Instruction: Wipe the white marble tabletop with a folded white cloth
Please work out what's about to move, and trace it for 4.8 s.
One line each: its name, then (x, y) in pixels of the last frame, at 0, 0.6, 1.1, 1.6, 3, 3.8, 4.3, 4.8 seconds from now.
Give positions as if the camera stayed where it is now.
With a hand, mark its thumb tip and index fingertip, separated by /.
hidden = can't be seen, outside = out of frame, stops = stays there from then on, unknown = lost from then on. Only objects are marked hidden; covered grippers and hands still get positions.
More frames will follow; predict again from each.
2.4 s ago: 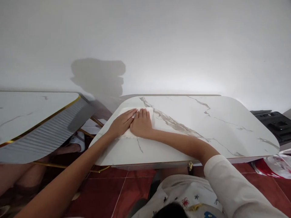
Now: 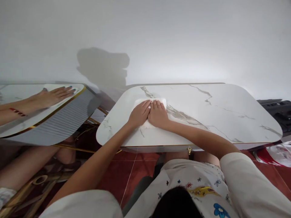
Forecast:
folded white cloth: (150, 113) (162, 127) (162, 100) (161, 90) (162, 131) (176, 92) (176, 88) (177, 93)
left hand: (149, 108)/(153, 102) (163, 119)/(165, 111) (161, 94)/(164, 92) (160, 86)/(163, 82) (161, 126)/(164, 113) (176, 87)/(178, 84) (176, 82)/(179, 83) (178, 91)/(180, 87)
right hand: (150, 110)/(152, 101) (164, 124)/(164, 113) (162, 97)/(162, 91) (162, 87)/(163, 83) (164, 130)/(162, 116) (177, 89)/(177, 84) (177, 83)/(177, 83) (179, 92)/(179, 85)

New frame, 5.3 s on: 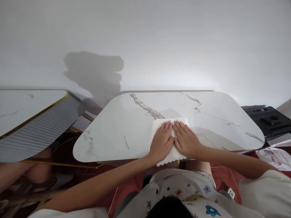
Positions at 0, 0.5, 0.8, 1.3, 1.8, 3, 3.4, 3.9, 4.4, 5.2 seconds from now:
folded white cloth: (170, 139) (183, 118) (181, 101) (180, 95) (181, 105) (196, 111) (190, 96) (189, 96) (189, 111) (204, 138)
left hand: (171, 135)/(173, 123) (183, 113)/(186, 107) (181, 97)/(184, 94) (180, 91)/(183, 90) (181, 101)/(183, 97) (194, 106)/(198, 102) (189, 91)/(192, 90) (189, 91)/(192, 91) (188, 107)/(191, 103) (205, 133)/(206, 122)
right hand: (174, 138)/(173, 124) (185, 117)/(185, 107) (183, 99)/(182, 93) (182, 92)/(182, 88) (183, 103)/(183, 97) (197, 109)/(195, 102) (191, 93)/(190, 89) (191, 92)/(191, 89) (191, 109)/(191, 101) (206, 135)/(203, 122)

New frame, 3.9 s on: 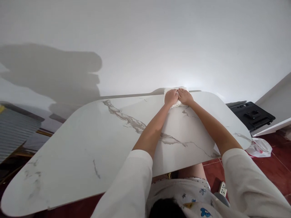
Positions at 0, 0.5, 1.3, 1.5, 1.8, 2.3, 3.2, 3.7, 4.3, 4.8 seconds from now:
folded white cloth: (176, 97) (178, 115) (195, 145) (194, 129) (187, 111) (181, 96) (184, 121) (207, 138) (194, 104) (190, 96)
left hand: (176, 93)/(179, 92) (176, 112)/(179, 106) (195, 140)/(196, 127) (195, 124)/(197, 116) (187, 105)/(191, 104) (181, 91)/(183, 92) (184, 118)/(186, 110) (210, 133)/(208, 123) (195, 101)/(197, 98) (191, 93)/(192, 91)
right hand: (178, 94)/(178, 90) (179, 113)/(178, 104) (197, 142)/(193, 127) (197, 126)/(194, 115) (188, 107)/(186, 100) (182, 93)/(180, 91) (186, 119)/(184, 110) (209, 137)/(206, 123) (197, 103)/(194, 96) (193, 94)/(190, 89)

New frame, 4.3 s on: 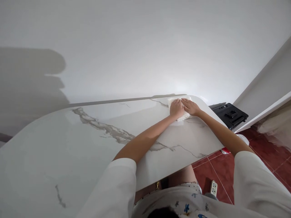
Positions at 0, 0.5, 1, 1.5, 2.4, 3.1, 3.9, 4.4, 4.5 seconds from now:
folded white cloth: (181, 108) (176, 100) (177, 110) (188, 136) (189, 110) (183, 100) (201, 133) (210, 119) (206, 113)
left hand: (181, 105)/(183, 102) (177, 97)/(177, 95) (178, 108)/(178, 102) (187, 133)/(187, 122) (191, 107)/(191, 102) (184, 98)/(185, 96) (204, 130)/(202, 120) (213, 116)/(212, 111) (209, 110)/(208, 105)
right hand: (183, 106)/(180, 100) (179, 98)/(176, 94) (179, 109)/(177, 102) (190, 134)/(185, 122) (192, 108)/(189, 102) (185, 98)/(183, 94) (205, 130)/(200, 120) (213, 117)/(209, 110) (209, 110)/(205, 104)

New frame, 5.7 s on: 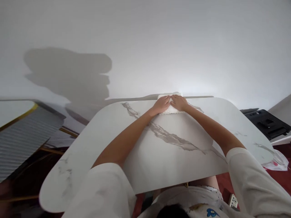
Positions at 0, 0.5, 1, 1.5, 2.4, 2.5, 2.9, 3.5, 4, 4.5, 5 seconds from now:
folded white cloth: (171, 104) (122, 107) (90, 135) (76, 184) (129, 114) (129, 110) (129, 106) (119, 136) (126, 168) (149, 131) (153, 105)
left hand: (168, 102)/(171, 97) (117, 102)/(121, 98) (84, 129)/(93, 117) (72, 177)/(79, 161) (126, 108)/(129, 103) (126, 105)/(129, 100) (127, 101)/(131, 97) (114, 132)/(120, 121) (121, 161)/(124, 144) (146, 126)/(149, 117) (151, 101)/(154, 99)
right hand: (171, 101)/(171, 97) (117, 104)/(123, 99) (82, 134)/(92, 121) (67, 188)/(81, 158) (127, 110)/(131, 103) (127, 106)/(131, 100) (128, 102)/(132, 98) (114, 135)/(119, 122) (124, 169)/(123, 149) (149, 129)/(148, 118) (153, 102)/(152, 98)

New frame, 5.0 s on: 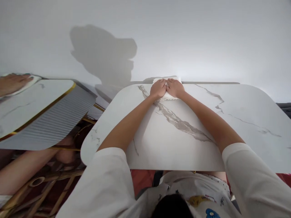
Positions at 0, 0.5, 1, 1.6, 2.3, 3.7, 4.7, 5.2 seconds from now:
folded white cloth: (167, 89) (166, 88) (163, 109) (181, 147) (187, 96) (189, 136) (202, 97) (199, 87)
left hand: (165, 84)/(168, 82) (165, 83)/(168, 84) (160, 104)/(163, 97) (178, 142)/(179, 127) (185, 92)/(187, 87) (186, 129)/(188, 116) (200, 92)/(204, 90) (199, 82)/(200, 82)
right hand: (167, 86)/(166, 81) (167, 84)/(167, 82) (163, 107)/(164, 97) (183, 148)/(180, 130) (188, 93)/(186, 86) (191, 133)/(189, 119) (204, 94)/(202, 87) (201, 83)/(198, 79)

